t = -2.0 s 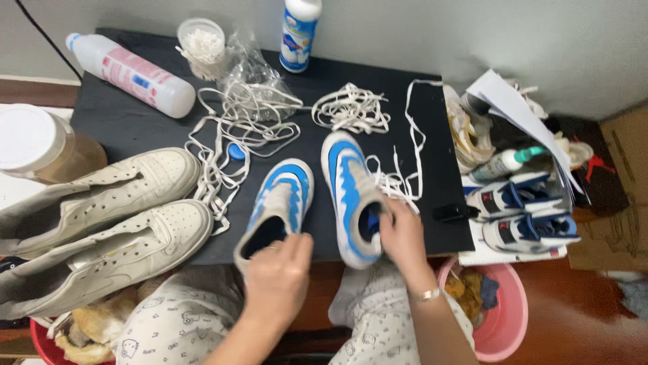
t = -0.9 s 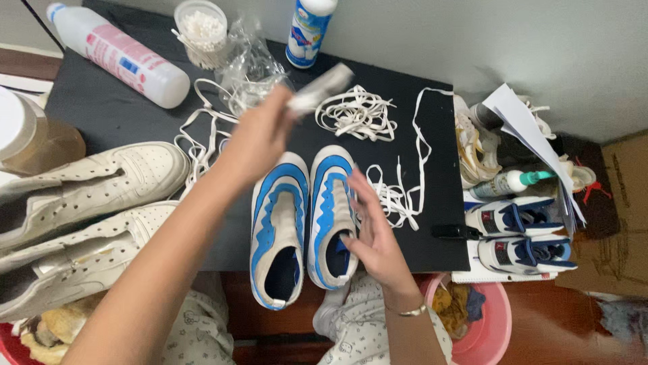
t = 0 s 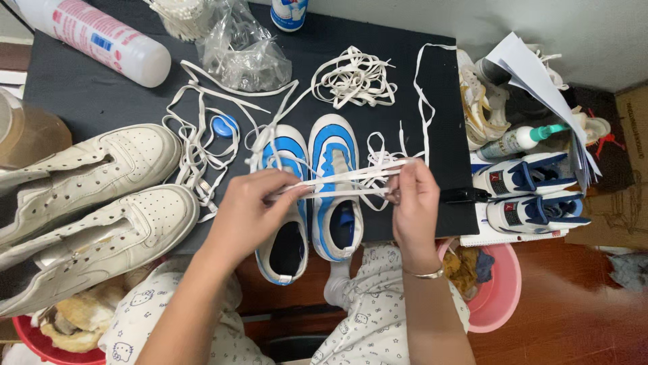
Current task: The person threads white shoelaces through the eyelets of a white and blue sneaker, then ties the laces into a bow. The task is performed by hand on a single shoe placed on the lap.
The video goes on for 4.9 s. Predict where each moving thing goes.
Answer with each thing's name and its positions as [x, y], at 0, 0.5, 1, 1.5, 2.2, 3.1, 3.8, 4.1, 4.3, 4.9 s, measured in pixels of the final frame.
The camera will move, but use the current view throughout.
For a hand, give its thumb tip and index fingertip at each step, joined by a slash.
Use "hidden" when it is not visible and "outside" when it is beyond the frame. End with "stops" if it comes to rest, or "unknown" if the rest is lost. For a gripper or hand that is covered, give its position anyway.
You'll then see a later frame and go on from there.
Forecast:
white and blue sneaker: [282, 206] [282, 206] [282, 206] [282, 206] [282, 206] [296, 193] [346, 257] [330, 256] [342, 292] [334, 322]
white shoelace: [339, 188] [353, 178] [360, 183] [360, 185] [315, 176] [289, 196] [387, 329] [414, 349] [404, 352] outside
white shoelace: [339, 175] [363, 166] [365, 167] [260, 119] [164, 27] [207, 99] stops
left hand: [302, 188]/[299, 181] [291, 172]/[294, 170] [274, 172]/[261, 168] [233, 83]/[250, 101] [255, 33]/outside [255, 183]/[247, 186] outside outside outside outside
right hand: [405, 165]/[394, 178] [465, 153]/[448, 162] [488, 168]/[471, 168] [452, 171]/[469, 152] [359, 190]/[357, 191] [307, 218]/[325, 170] [378, 281]/[369, 282] [355, 323]/[344, 309] [381, 328]/[364, 308] outside/[358, 353]

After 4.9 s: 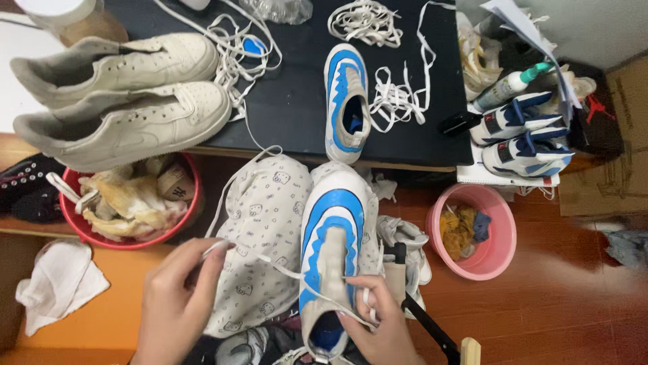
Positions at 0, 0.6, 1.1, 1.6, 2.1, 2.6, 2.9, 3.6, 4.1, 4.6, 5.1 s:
white and blue sneaker: [332, 259] [341, 276] stops
white shoelace: [283, 270] [308, 249] [307, 246] [279, 247] [340, 256] [361, 244] [351, 222] [318, 254] [380, 222] [372, 208] [351, 227]
left hand: [219, 252]/[224, 247] [271, 269]/[272, 262] [284, 241]/[286, 255] [238, 210]/[230, 231] [329, 268]/[329, 265] [351, 262]/[353, 263] [330, 247]/[336, 275] [307, 268]/[300, 296] [311, 279]/[305, 308] [291, 257]/[284, 289] [305, 244]/[321, 271]
right hand: [347, 319]/[354, 286] [378, 260]/[390, 209] [336, 250]/[324, 266] [337, 256]/[326, 249] [354, 254]/[349, 249] [378, 244]/[358, 245] [366, 187]/[348, 172] [347, 290]/[322, 244] [432, 177]/[419, 185] [445, 159]/[431, 163] [388, 212]/[401, 200]

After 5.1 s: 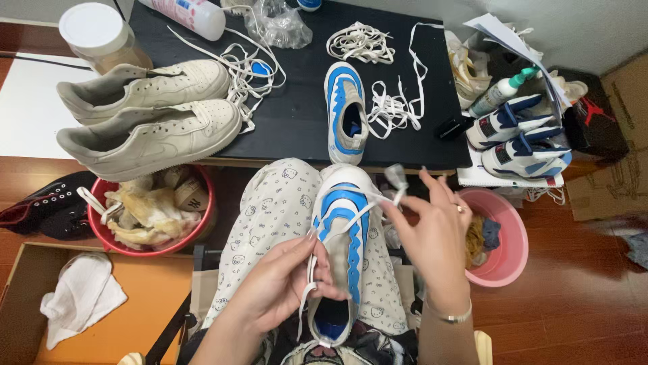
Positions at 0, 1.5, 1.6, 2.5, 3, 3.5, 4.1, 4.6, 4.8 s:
white shoelace: [349, 221] [338, 253] [342, 243] [329, 268] [340, 256] [330, 240] [349, 238] [343, 233] [344, 234]
left hand: [307, 236]/[322, 260] [321, 261]/[329, 293] [320, 259]/[328, 292] [327, 275]/[324, 273] [329, 284]/[327, 284] [295, 261]/[317, 281] [307, 273]/[319, 293] [328, 264]/[334, 259] [327, 295]/[328, 267]
right hand: [385, 208]/[396, 197] [349, 232]/[351, 237] [357, 223]/[362, 225] [336, 283]/[324, 260] [352, 235]/[345, 234] [370, 221]/[361, 224] [384, 205]/[376, 206] [345, 256]/[337, 248] [335, 255]/[332, 249]

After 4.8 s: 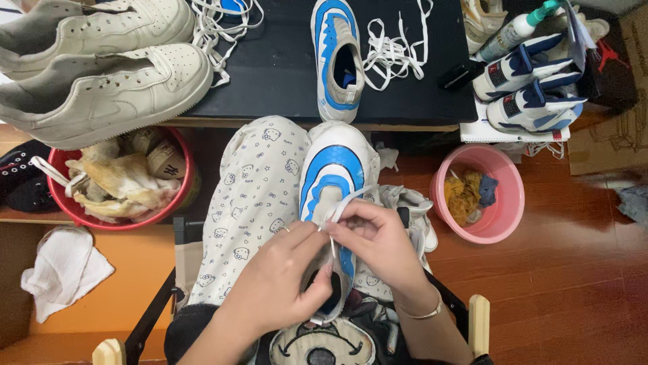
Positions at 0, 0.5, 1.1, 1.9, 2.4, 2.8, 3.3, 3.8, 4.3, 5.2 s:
white and blue sneaker: [329, 211] [329, 211] [329, 211] [314, 206] [310, 208] [309, 203] [316, 209] [315, 194] [317, 202] [313, 200]
white shoelace: [342, 206] [341, 194] [332, 184] [329, 197] [327, 199] [327, 198] [336, 201] [336, 203] [340, 210] [333, 202]
left hand: [326, 273]/[325, 243] [320, 230]/[302, 216] [307, 198]/[306, 188] [303, 201]/[302, 193] [300, 204]/[298, 200] [293, 201]/[294, 194] [311, 202]/[306, 194] [337, 240]/[319, 223] [309, 226]/[305, 207] [312, 222]/[308, 198]
right hand: [332, 228]/[329, 222] [330, 218]/[328, 209] [341, 185]/[338, 181] [348, 205]/[353, 196] [353, 209]/[356, 201] [353, 212]/[354, 206] [359, 212]/[365, 203] [354, 215]/[352, 213] [339, 225]/[359, 195] [341, 238]/[354, 197]

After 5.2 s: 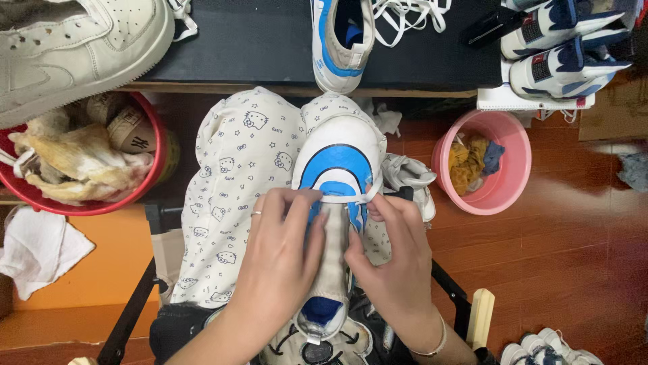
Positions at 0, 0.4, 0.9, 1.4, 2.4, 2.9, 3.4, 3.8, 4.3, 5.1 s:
white and blue sneaker: [333, 223] [338, 224] [314, 232] [309, 225] [308, 220] [307, 221] [317, 228] [320, 228] [320, 223] [323, 222]
white shoelace: [346, 199] [347, 198] [322, 204] [315, 201] [311, 195] [307, 196] [324, 202] [323, 204] [327, 199] [342, 189]
left hand: [321, 223]/[317, 196] [324, 222]/[316, 189] [291, 235]/[284, 203] [288, 231]/[290, 200] [289, 228]/[281, 190] [295, 232]/[291, 203] [298, 234]/[298, 197] [295, 233]/[301, 198] [310, 237]/[327, 210] [332, 212]/[328, 205]
right hand: [354, 237]/[372, 193] [358, 242]/[364, 201] [342, 243]/[329, 224] [324, 244]/[315, 219] [301, 219]/[300, 208] [302, 223]/[300, 207] [335, 242]/[326, 232] [354, 359]/[342, 336] outside/[330, 353] [346, 226]/[358, 219]

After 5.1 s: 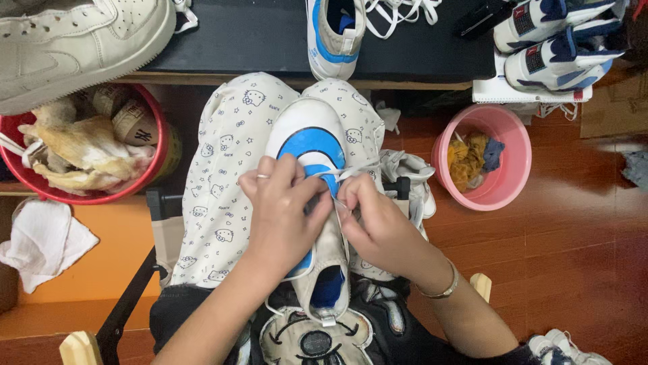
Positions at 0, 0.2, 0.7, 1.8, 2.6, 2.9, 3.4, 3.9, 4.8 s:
white and blue sneaker: [318, 208] [322, 207] [323, 208] [321, 212] [314, 211] [319, 209] [312, 195] [312, 198] [316, 198]
white shoelace: [336, 175] [337, 174] [338, 173] [344, 182] [337, 184] [337, 176] [331, 162] [333, 162] [328, 172]
left hand: [327, 199]/[323, 192] [325, 210]/[324, 197] [329, 221]/[320, 200] unknown
right hand: [341, 211]/[351, 203] [347, 210]/[361, 204] [345, 214]/[356, 203] [342, 228]/[333, 210] [333, 224]/[327, 224] [338, 219]/[337, 218] [329, 196]/[326, 197] [322, 228]/[329, 227] [323, 297]/[317, 282]

